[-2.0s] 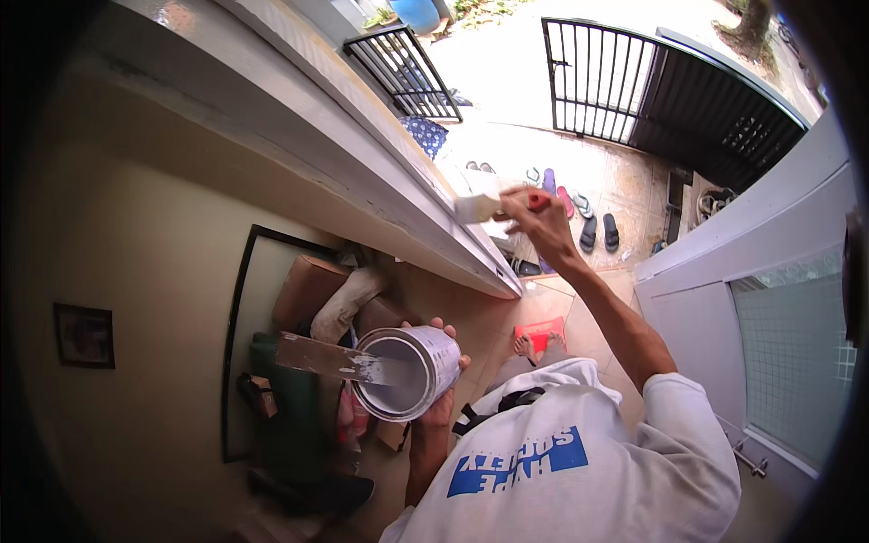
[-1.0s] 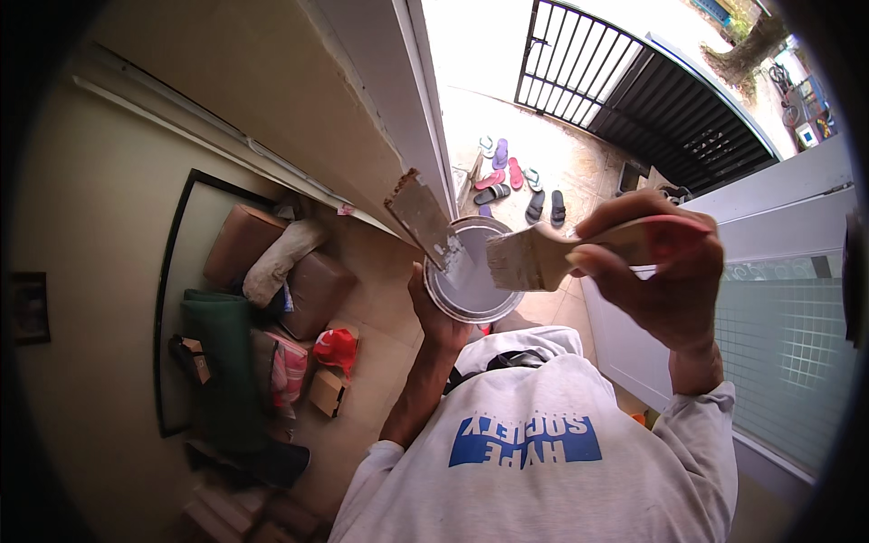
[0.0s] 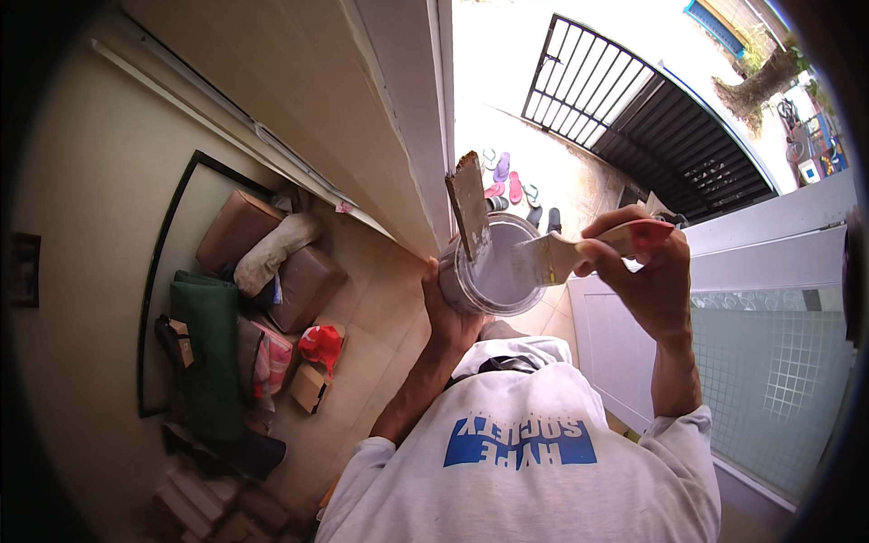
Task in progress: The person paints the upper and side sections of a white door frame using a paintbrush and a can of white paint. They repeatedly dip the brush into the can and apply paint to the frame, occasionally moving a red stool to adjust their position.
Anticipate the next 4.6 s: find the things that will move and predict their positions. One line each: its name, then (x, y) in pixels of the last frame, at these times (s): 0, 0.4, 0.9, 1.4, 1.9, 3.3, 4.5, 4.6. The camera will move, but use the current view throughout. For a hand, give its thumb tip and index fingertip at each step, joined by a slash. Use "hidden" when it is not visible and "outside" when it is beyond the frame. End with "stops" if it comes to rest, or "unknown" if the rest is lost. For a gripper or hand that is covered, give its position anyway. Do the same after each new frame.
paintbrush with red-tipped handle: (577, 252) (590, 242) (598, 247) (587, 262) (595, 225) hidden hidden hidden
paint can with wooden stir stick: (494, 266) (493, 250) (506, 240) (506, 249) (479, 244) (432, 243) (430, 253) (431, 252)
left hand: (427, 260)/(468, 238) (430, 253)/(480, 235) (430, 245)/(493, 220) (437, 259)/(491, 224) (477, 266)/(498, 234) (403, 250)/(426, 247) (398, 260)/(421, 253) (398, 260)/(420, 253)
right hand: (580, 251)/(589, 241) (642, 253)/(625, 232) (655, 282)/(651, 265) (642, 309)/(627, 271) (625, 270)/(633, 255) unknown

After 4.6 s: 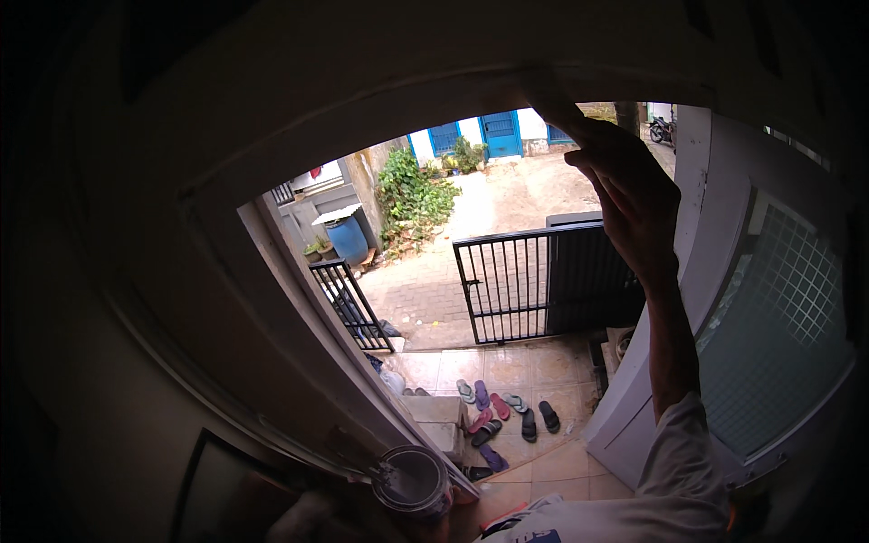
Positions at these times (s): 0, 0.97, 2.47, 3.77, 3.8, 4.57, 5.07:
paintbrush with red-tipped handle: (568, 118) (492, 125) (602, 119) (622, 114) (634, 115) (491, 118) (425, 178)
paint can with wooden stir stick: (411, 483) (416, 480) (409, 485) (415, 483) (413, 484) (410, 490) (432, 488)
right hand: (579, 171)/(574, 154) (519, 190)/(496, 168) (598, 166)/(599, 143) (653, 120)/(644, 110) (664, 123)/(656, 114) (515, 135)/(524, 113) (464, 192)/(475, 167)

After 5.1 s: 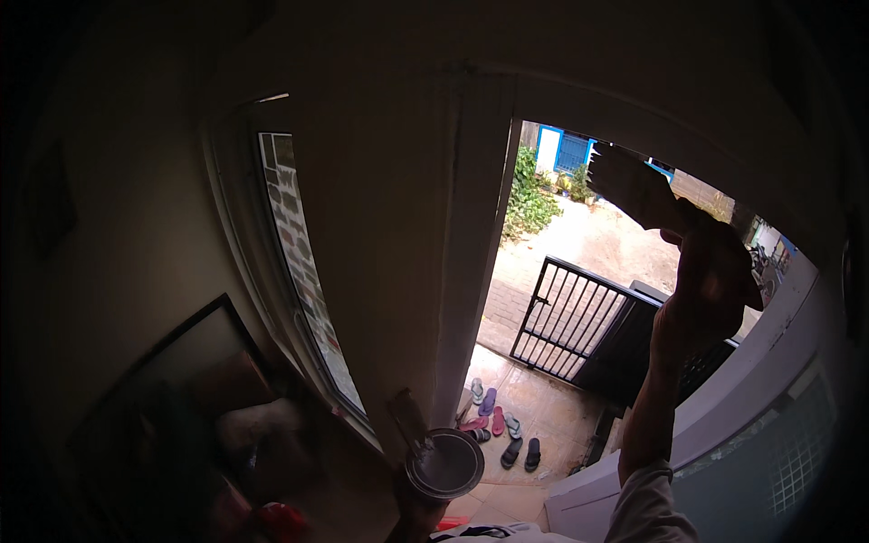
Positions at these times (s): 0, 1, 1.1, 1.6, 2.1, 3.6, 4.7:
paintbrush with red-tipped handle: (665, 210) (580, 186) (528, 250) (538, 207) (526, 186) (541, 440) (577, 422)
paint can with wooden stir stick: (444, 466) (407, 439) (406, 440) (404, 445) (386, 484) (477, 468) (504, 438)
left hand: (399, 465)/(428, 451) (370, 462)/(389, 450) (366, 463)/(384, 451) (368, 473)/(383, 462) (346, 498)/(366, 475) (417, 462)/(461, 450) (456, 435)/(496, 428)
right hand: (688, 241)/(703, 228) (588, 243)/(600, 226) (554, 267)/(559, 253) (577, 225)/(575, 207) (538, 232)/(534, 208) (544, 447)/(547, 438) (611, 430)/(607, 415)

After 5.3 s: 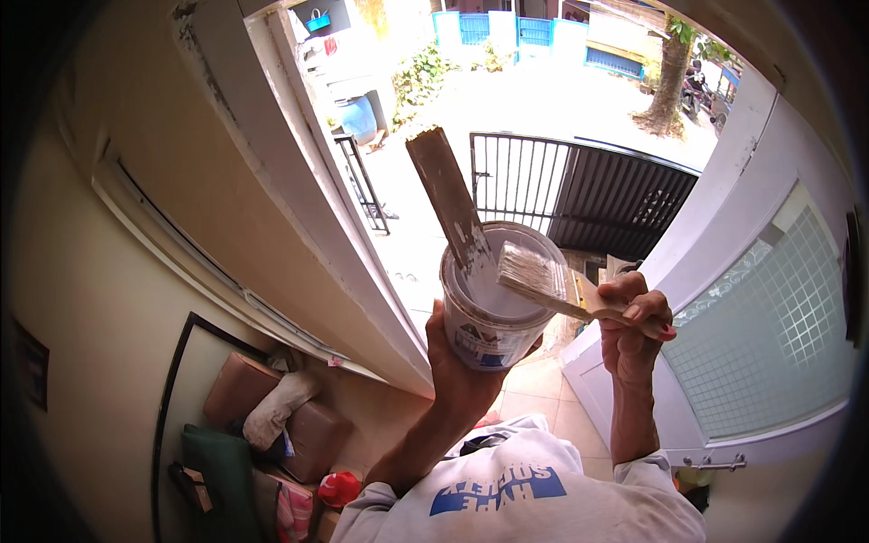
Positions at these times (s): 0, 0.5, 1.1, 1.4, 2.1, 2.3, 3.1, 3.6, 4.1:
paintbrush with red-tipped handle: (578, 296) (626, 256) (731, 59) (721, 56) (746, 68) (751, 70) (742, 63) (721, 45) (744, 68)
paint can with wooden stir stick: (500, 295) (516, 270) (475, 306) hidden hidden hidden hidden hidden hidden
left hand: (436, 307)/(485, 283) (467, 277)/(518, 254) (431, 306)/(483, 282) unknown
right hand: (624, 336)/(626, 320) (633, 308)/(650, 291) (720, 91)/(735, 82) (720, 84)/(733, 78) (754, 94)/(758, 87) (760, 96)/(764, 90) (747, 89)/(754, 84) (723, 75)/(736, 67) (762, 94)/(756, 82)

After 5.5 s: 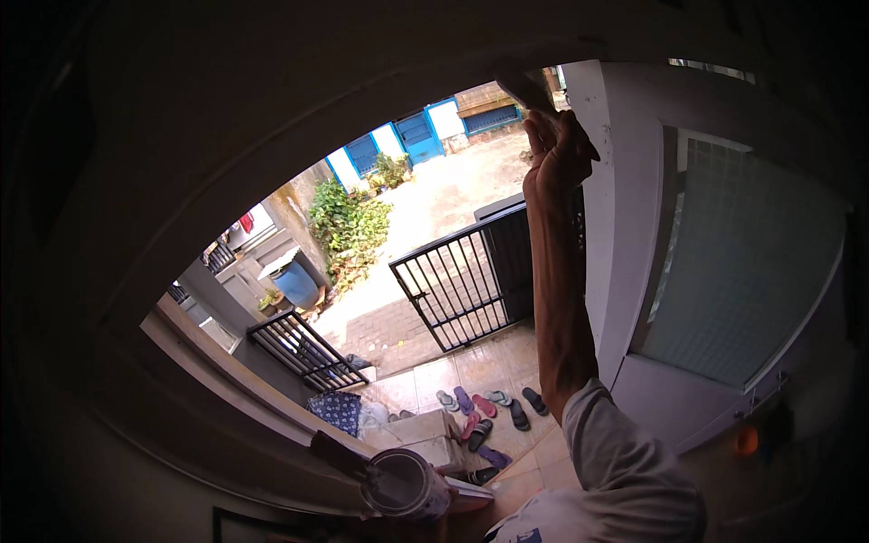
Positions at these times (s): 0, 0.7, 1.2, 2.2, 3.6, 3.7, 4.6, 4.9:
paintbrush with red-tipped handle: (538, 102) (483, 101) (566, 85) (472, 103) (576, 78) (553, 78) (571, 73) (559, 71)
left hand: (367, 489)/(400, 451) (362, 496)/(395, 457) (362, 498)/(396, 458) (362, 502)/(397, 459) (366, 510)/(405, 465) (367, 507)/(404, 464) (376, 494)/(412, 456) (378, 491)/(413, 454)
right hand: (575, 111)/(574, 111) (487, 119)/(491, 99) (580, 102)/(585, 88) (484, 118)/(486, 97) (589, 78)/(588, 75) (562, 84)/(566, 75) (574, 82)/(578, 72) (554, 79)/(555, 66)

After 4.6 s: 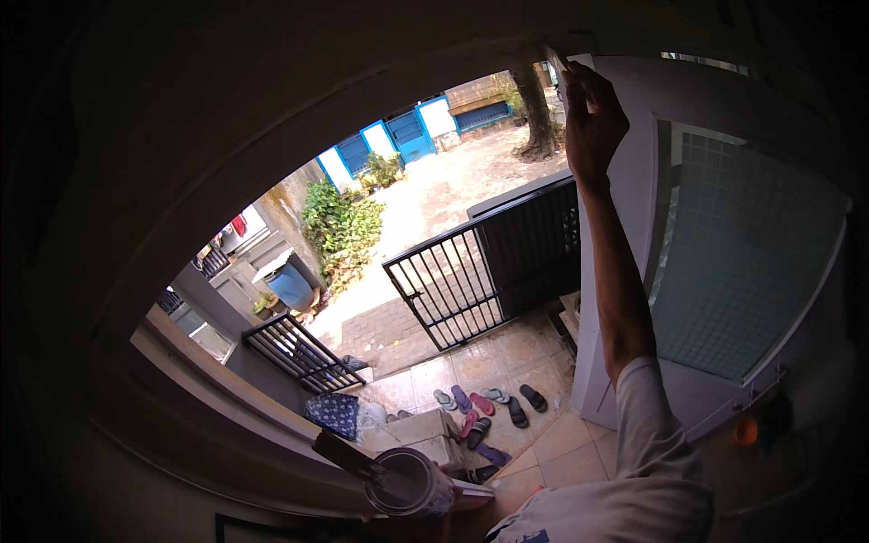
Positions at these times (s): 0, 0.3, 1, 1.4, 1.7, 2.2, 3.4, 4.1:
paintbrush with red-tipped handle: (561, 68) (548, 66) (566, 61) (539, 63) (534, 64) (558, 60) (453, 89) (482, 342)
paint can with wooden stir stick: (407, 483) (409, 482) (418, 479) (420, 478) (420, 480) (421, 482) (421, 482) (434, 460)
left hand: (374, 499)/(408, 460) (376, 495)/(410, 458) (385, 495)/(420, 459) (387, 492)/(421, 457) (387, 491)/(420, 458) (392, 487)/(425, 455) (392, 472)/(423, 444) (421, 465)/(432, 435)
right hand: (563, 77)/(567, 66) (543, 74)/(544, 61) (592, 54)/(584, 52) (542, 68)/(545, 58) (562, 57)/(557, 54) (560, 62)/(563, 52) (497, 82)/(490, 71) (502, 299)/(502, 292)

